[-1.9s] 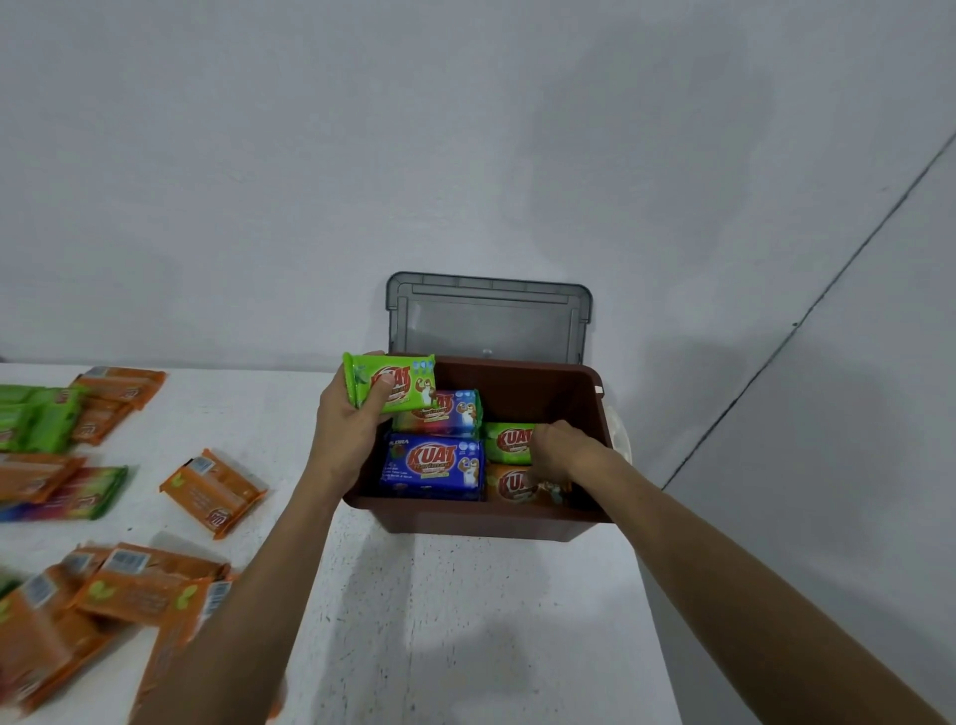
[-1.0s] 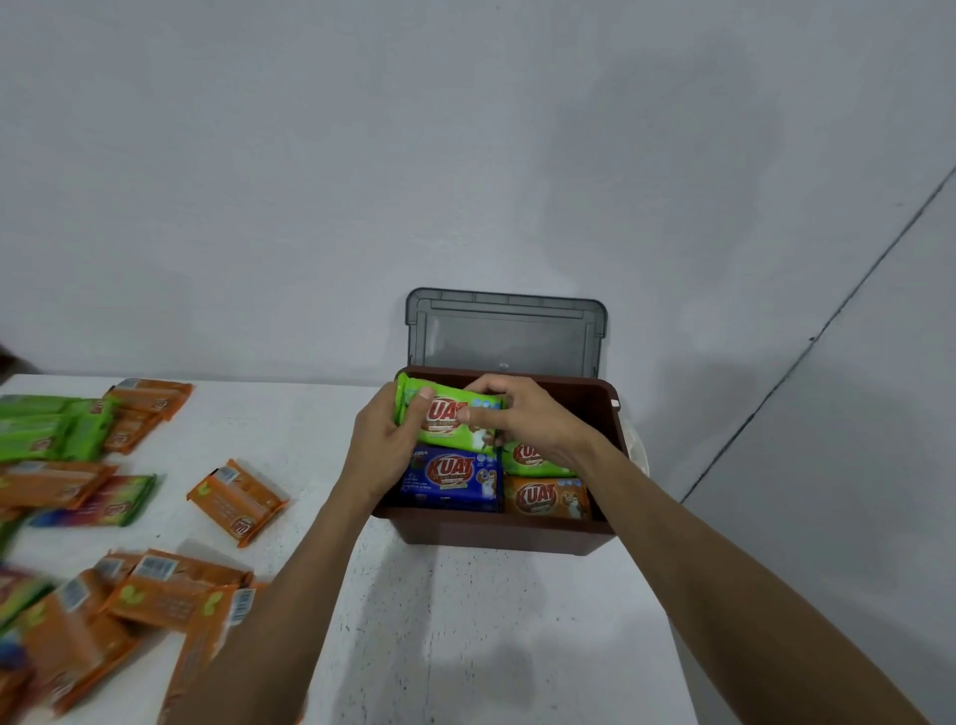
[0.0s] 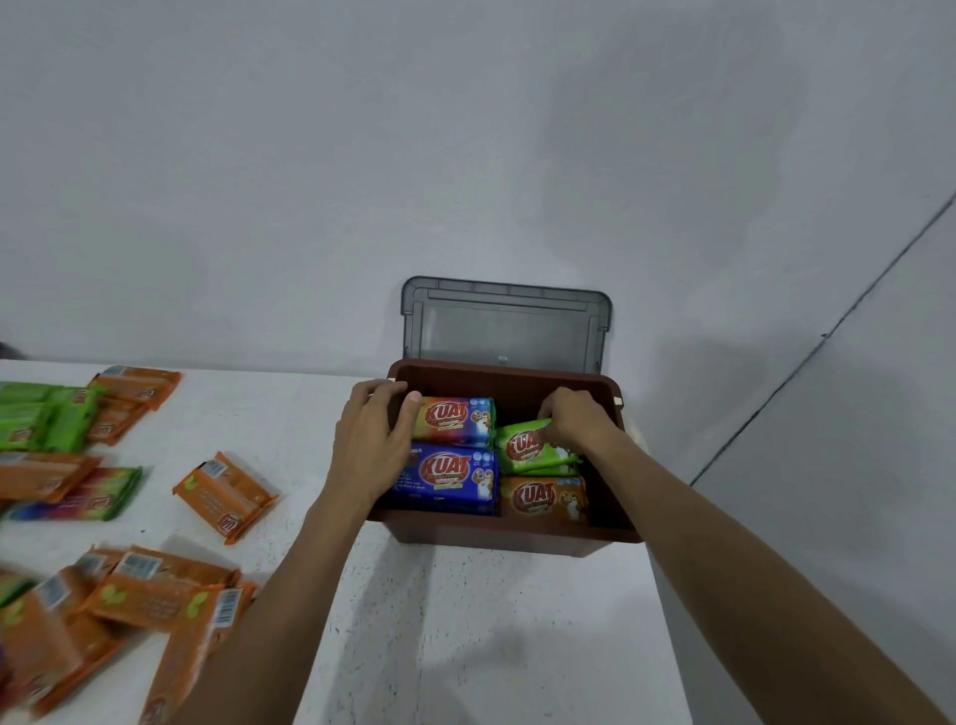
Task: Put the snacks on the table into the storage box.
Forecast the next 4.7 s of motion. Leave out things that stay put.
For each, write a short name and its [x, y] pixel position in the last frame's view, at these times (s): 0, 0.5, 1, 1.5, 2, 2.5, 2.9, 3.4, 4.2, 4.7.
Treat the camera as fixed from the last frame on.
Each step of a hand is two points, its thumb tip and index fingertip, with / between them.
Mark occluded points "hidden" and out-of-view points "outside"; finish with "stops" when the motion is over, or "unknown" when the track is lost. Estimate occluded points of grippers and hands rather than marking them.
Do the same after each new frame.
orange snack packet: [224, 496] [224, 496] [224, 496] [224, 496] [213, 494] [175, 490] [136, 473] [132, 475] [149, 446] [294, 411]
green snack packet: [18, 426] [18, 426] [18, 426] [18, 426] [18, 426] [18, 426] [18, 426] [39, 421] [45, 409] [228, 393]
left hand: [416, 395]/[402, 382] [414, 397]/[402, 388] [281, 459]/[301, 444] [104, 564]/[117, 547] [89, 569]/[116, 546] [37, 529]/[68, 518] outside [43, 430]/[1, 402] outside/[24, 394] [194, 390]/[213, 385]
right hand: [538, 438]/[544, 422] [549, 430]/[555, 423] [406, 403]/[411, 404] [204, 488]/[240, 465] [192, 514]/[230, 486] [151, 501]/[170, 467] [76, 462]/[126, 454] [116, 444]/[136, 457] [162, 455]/[181, 424] [315, 404]/[328, 382]

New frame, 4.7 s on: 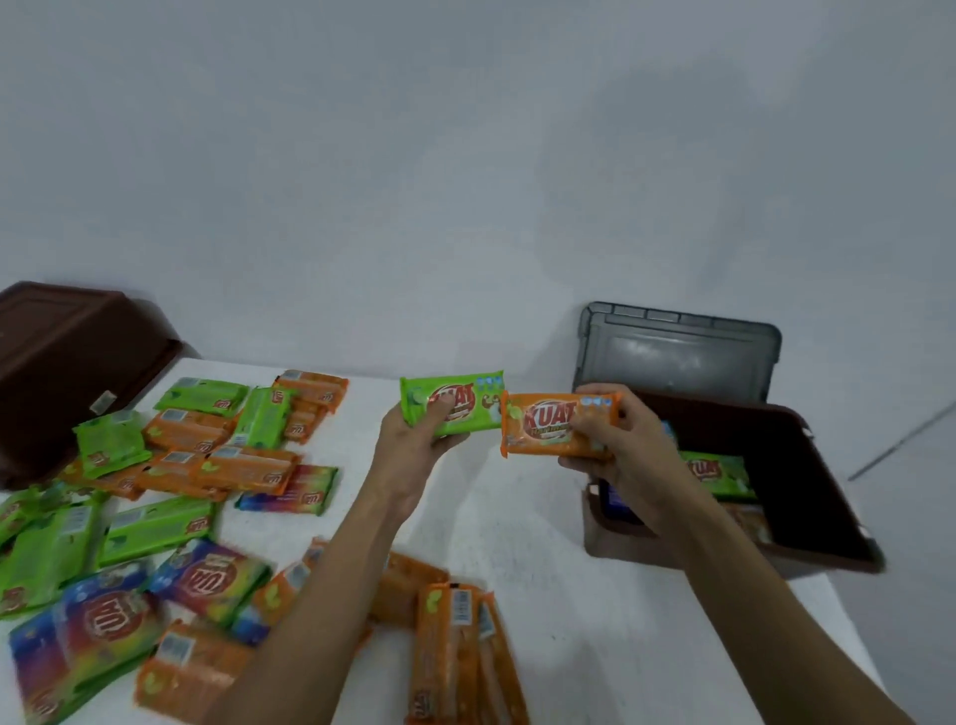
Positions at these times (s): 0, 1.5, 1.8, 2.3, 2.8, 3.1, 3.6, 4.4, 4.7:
orange snack packet: [559, 425] [737, 519] stops
green snack packet: [453, 402] [614, 406] [614, 406] [642, 413] [700, 425] [712, 453] [696, 470] [725, 465] [725, 465]
left hand: [447, 398]/[457, 395] [634, 399]/[620, 397] [637, 401]/[621, 397] [672, 398]/[661, 399] [639, 394]/[629, 390] [614, 418]/[601, 409] [610, 420]/[599, 410] [531, 481]/[524, 456] [391, 518]/[390, 488]
right hand: [572, 419]/[574, 399] [737, 515]/[742, 495] [735, 512]/[732, 485] [708, 424]/[701, 399] [744, 424]/[742, 407] [747, 443]/[753, 425] [743, 457]/[747, 439] [646, 440]/[648, 433] [479, 481]/[485, 457]

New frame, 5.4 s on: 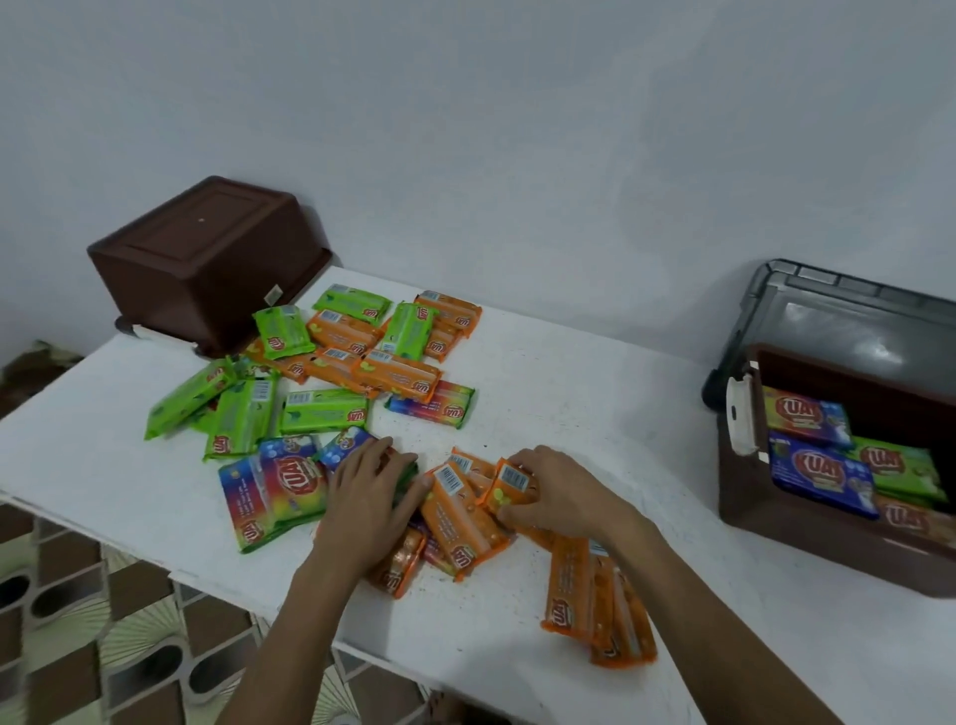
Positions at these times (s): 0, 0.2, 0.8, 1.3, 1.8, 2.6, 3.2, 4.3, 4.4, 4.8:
orange snack packet: [518, 496] [516, 495] [530, 442] [493, 420] [469, 425] [481, 438] [586, 423] outside outside [931, 517]
green snack packet: [324, 410] [324, 410] [324, 410] [324, 410] [331, 400] [354, 375] [473, 382] [805, 380] [805, 385] [783, 386]
left hand: [427, 478]/[411, 465] [425, 476]/[411, 467] [422, 475]/[412, 464] [419, 473]/[407, 454] [372, 404]/[307, 385] [374, 370]/[348, 366] [465, 365]/[477, 361] [827, 374]/[807, 346] [829, 380]/[811, 351] [811, 381]/[789, 354]
right hand: [495, 507]/[506, 459] [493, 519]/[501, 458] [535, 440]/[523, 409] [515, 414]/[516, 382] [485, 423]/[484, 393] [496, 436]/[494, 411] [610, 415]/[609, 396] outside outside [948, 506]/outside

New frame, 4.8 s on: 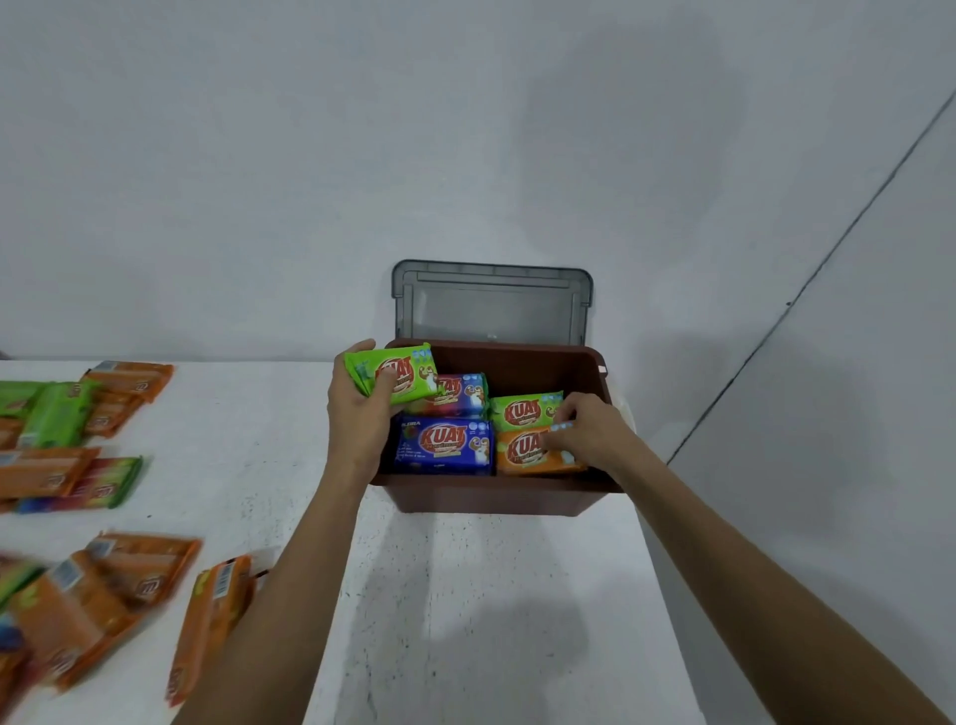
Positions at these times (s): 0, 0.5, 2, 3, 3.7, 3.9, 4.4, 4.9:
green snack packet: [391, 374] [401, 377] [530, 402] [537, 406] stops
orange snack packet: [208, 625] [208, 625] [208, 625] [208, 625] [208, 625] [211, 630] [175, 584] [177, 544]
left hand: [391, 365]/[375, 345] [401, 368]/[384, 342] [417, 391]/[407, 375] [326, 432]/[333, 410] [83, 583]/[113, 558] [78, 584]/[112, 561] [77, 584]/[111, 562] [82, 581]/[110, 553]
right hand: [538, 437]/[553, 417] [538, 427]/[547, 411] [537, 382]/[550, 371] [419, 400]/[426, 399] [164, 603]/[215, 546] [172, 608]/[214, 559] [174, 538]/[158, 531] [160, 501]/[170, 495]

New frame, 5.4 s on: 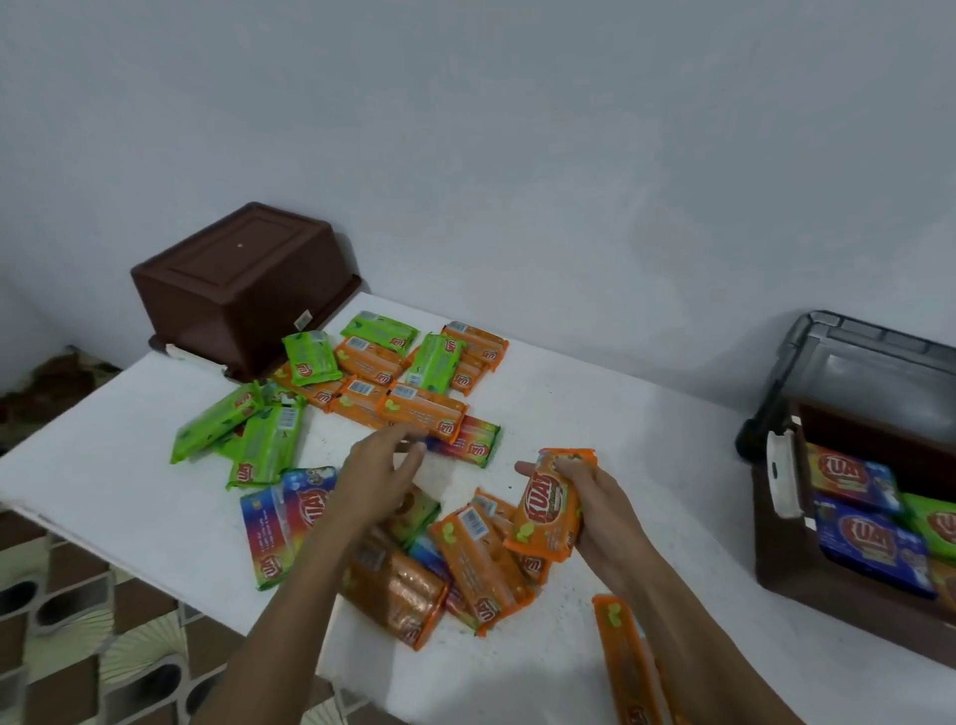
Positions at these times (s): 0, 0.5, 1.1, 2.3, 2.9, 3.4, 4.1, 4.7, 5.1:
orange snack packet: [551, 504] [524, 481] [524, 483] [954, 527] outside outside outside stops
green snack packet: [433, 363] [439, 355] [438, 326] [805, 429] [935, 456] [941, 465] outside outside outside
left hand: [422, 442]/[427, 433] [450, 371]/[422, 346] [452, 327]/[420, 280] [779, 408]/[760, 392] [894, 434]/[852, 419] [891, 443]/[848, 422] [919, 460]/[877, 432] [889, 457]/[869, 432] [865, 469]/[832, 437]
right hand: [556, 458]/[539, 455] [524, 447]/[522, 441] [538, 457]/[540, 447] outside outside outside outside outside outside

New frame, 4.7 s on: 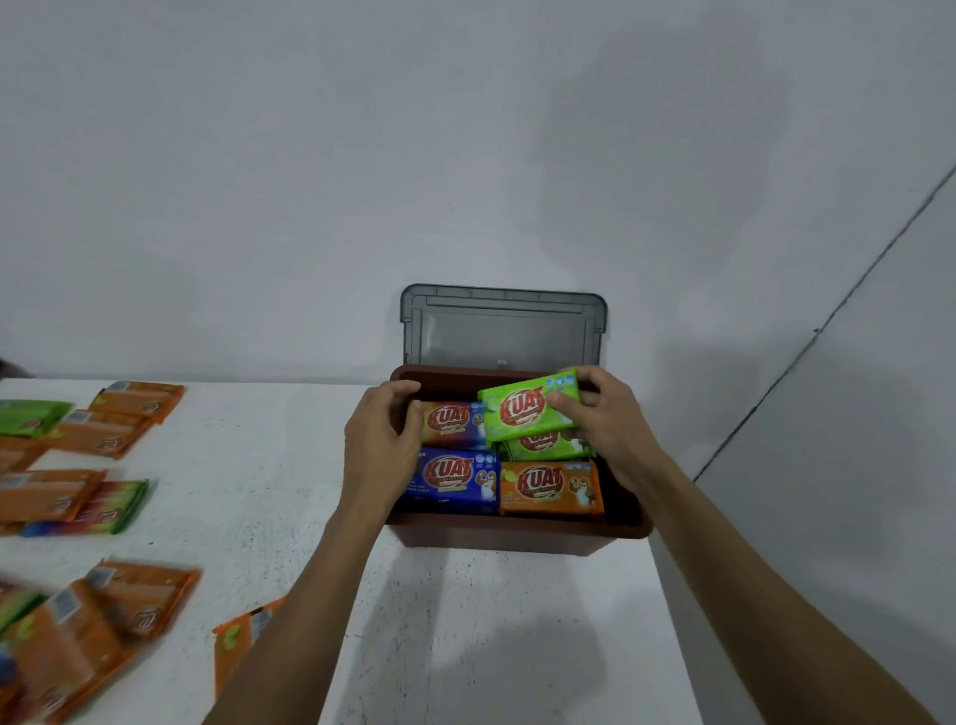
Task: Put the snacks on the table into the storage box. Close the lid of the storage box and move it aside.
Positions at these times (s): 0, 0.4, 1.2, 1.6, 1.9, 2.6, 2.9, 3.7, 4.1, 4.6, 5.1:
green snack packet: [530, 405] [546, 420] [552, 431] [552, 431] [552, 431] [552, 431] [552, 431] hidden hidden hidden hidden
gray plastic box lid: [503, 330] [503, 330] [503, 330] [503, 330] [503, 334] [519, 318] [527, 380] [507, 448] stops
left hand: [419, 401]/[413, 383] [427, 415]/[413, 394] [424, 404]/[413, 388] [410, 346]/[397, 337] [419, 317]/[406, 346] [352, 270]/[400, 311] [388, 293]/[406, 334] [393, 411]/[392, 390] [396, 414]/[367, 404] [394, 415]/[370, 421] [391, 407]/[390, 413]
right hand: [550, 395]/[557, 383] [556, 402]/[568, 377] [565, 374]/[576, 387] [598, 328]/[595, 344] [595, 323]/[602, 364] [674, 282]/[631, 324] [632, 336]/[631, 343] [624, 419]/[616, 414] [617, 417]/[633, 390] [608, 419]/[628, 441] [625, 414]/[630, 438]

